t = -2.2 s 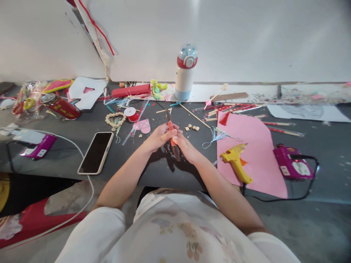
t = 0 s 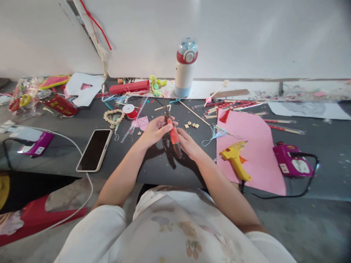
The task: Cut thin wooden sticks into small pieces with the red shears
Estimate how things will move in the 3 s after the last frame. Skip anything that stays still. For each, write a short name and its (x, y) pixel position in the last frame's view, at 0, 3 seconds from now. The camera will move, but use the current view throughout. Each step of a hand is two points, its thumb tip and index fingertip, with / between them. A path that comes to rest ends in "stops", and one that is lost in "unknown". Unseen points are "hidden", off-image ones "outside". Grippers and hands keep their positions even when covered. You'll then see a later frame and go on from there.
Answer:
left hand: (174, 125)/(175, 120) (157, 113)/(159, 115)

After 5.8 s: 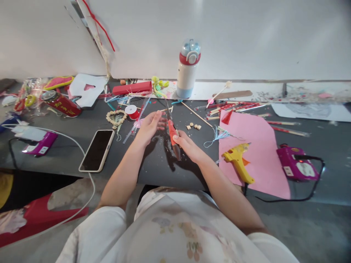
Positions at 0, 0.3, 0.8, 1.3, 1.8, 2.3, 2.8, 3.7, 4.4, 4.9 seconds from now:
red-handled shears: (171, 129) (170, 131) (171, 131) (172, 130) (166, 139) (164, 143) (173, 148) stops
short thin wooden stick: (162, 110) (163, 112) (162, 113) (146, 103) (149, 104) (159, 108) (166, 116) (181, 131) stops
left hand: (162, 110)/(166, 116) (160, 113)/(160, 118) (159, 113)/(160, 119) (143, 103)/(148, 111) (146, 106)/(149, 111) (155, 110)/(157, 114) (170, 120)/(169, 125) (182, 132)/(178, 140) (184, 129)/(178, 139) (184, 129)/(179, 138)

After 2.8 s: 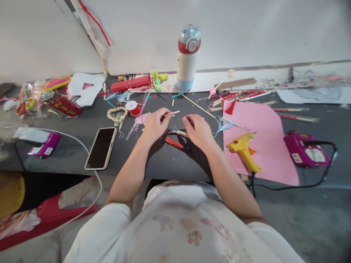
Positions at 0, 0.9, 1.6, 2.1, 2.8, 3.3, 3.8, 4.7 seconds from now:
red-handled shears: (173, 139) (173, 139) (173, 139) (173, 139) (173, 139) (173, 139) (173, 135) (174, 131)
short thin wooden stick: (168, 109) (184, 124) (185, 123) (185, 122) hidden hidden hidden (162, 106)
left hand: (171, 113)/(171, 118) (184, 124)/(181, 133) (186, 122)/(181, 132) (187, 121)/(182, 130) (171, 117)/(169, 121) (170, 119)/(169, 122) (163, 118)/(165, 119) (160, 108)/(161, 109)
right hand: (183, 119)/(182, 123) (184, 116)/(186, 131) (186, 116)/(189, 128) (186, 114)/(189, 127) (186, 120)/(184, 118) (188, 120)/(186, 122) (170, 139)/(177, 136) (174, 138)/(176, 138)

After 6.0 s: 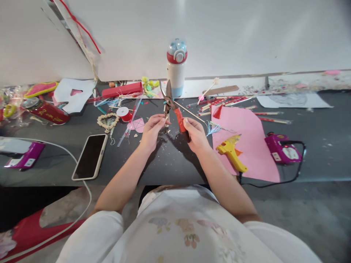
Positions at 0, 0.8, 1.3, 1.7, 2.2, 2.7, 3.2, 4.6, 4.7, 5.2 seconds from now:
red-handled shears: (174, 110) (172, 111) (172, 113) (173, 114) (172, 118) (164, 128) (160, 132) (164, 133) stops
short thin wooden stick: (167, 117) (169, 120) (170, 121) (171, 122) (162, 114) (149, 107) (145, 106) (152, 106) stops
left hand: (165, 119)/(167, 122) (169, 121)/(171, 120) (170, 121)/(172, 121) (171, 122)/(172, 122) (162, 115)/(164, 117) (148, 109)/(148, 107) (145, 109)/(145, 107) (150, 109)/(149, 112) stops
right hand: (183, 117)/(181, 125) (178, 120)/(174, 125) (177, 122)/(172, 128) (176, 125)/(171, 129) (175, 126)/(171, 128) (170, 136)/(167, 139) (162, 149)/(163, 144) (167, 143)/(169, 145) (168, 143)/(168, 145) (170, 141)/(168, 144)

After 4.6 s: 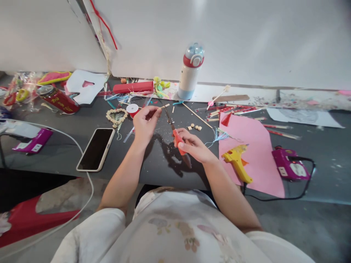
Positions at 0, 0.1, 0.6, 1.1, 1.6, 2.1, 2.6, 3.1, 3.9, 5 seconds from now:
red-handled shears: (175, 134) (175, 134) (176, 133) (177, 132) (178, 132) (177, 132) (177, 132) (176, 134) (195, 120) (186, 122)
short thin wooden stick: (165, 106) (166, 106) (166, 107) (166, 108) (165, 108) (166, 108) (166, 108) (166, 108) (193, 93) (185, 93)
left hand: (163, 108)/(161, 111) (163, 108)/(161, 111) (163, 110)/(162, 112) (164, 111)/(163, 113) (162, 112)/(161, 111) (162, 112)/(162, 111) (162, 112)/(162, 112) (162, 112)/(162, 112) (166, 115)/(167, 114) (192, 147)/(189, 127)
right hand: (177, 144)/(177, 147) (177, 144)/(177, 147) (180, 143)/(176, 145) (181, 142)/(178, 145) (183, 141)/(179, 143) (182, 142)/(178, 145) (181, 143)/(178, 145) (179, 144)/(177, 146) (195, 125)/(192, 128) (185, 131)/(183, 131)

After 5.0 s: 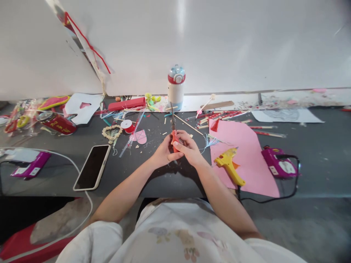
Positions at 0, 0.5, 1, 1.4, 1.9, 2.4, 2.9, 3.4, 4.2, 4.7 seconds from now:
red-handled shears: (174, 134) (175, 133) (169, 142) (165, 145) (165, 146) (171, 137) (181, 130) (179, 127) (180, 130) (179, 130)
short thin wooden stick: (171, 108) (172, 109) (156, 119) (155, 123) (157, 124) (164, 116) (182, 109) (176, 105) (179, 107) (180, 107)
left hand: (183, 156)/(179, 137) (183, 154)/(179, 136) (155, 126)/(150, 119) (151, 126)/(152, 128) (153, 126)/(152, 134) (165, 132)/(162, 136) (183, 152)/(177, 133) (182, 149)/(172, 132) (183, 154)/(176, 134) (180, 150)/(173, 129)
right hand: (173, 143)/(173, 142) (174, 141)/(173, 142) (171, 150)/(170, 151) (169, 154)/(167, 156) (168, 155)/(167, 157) (172, 146)/(171, 147) (179, 138)/(177, 136) (175, 137)/(176, 133) (172, 140)/(173, 140) (171, 141)/(174, 139)

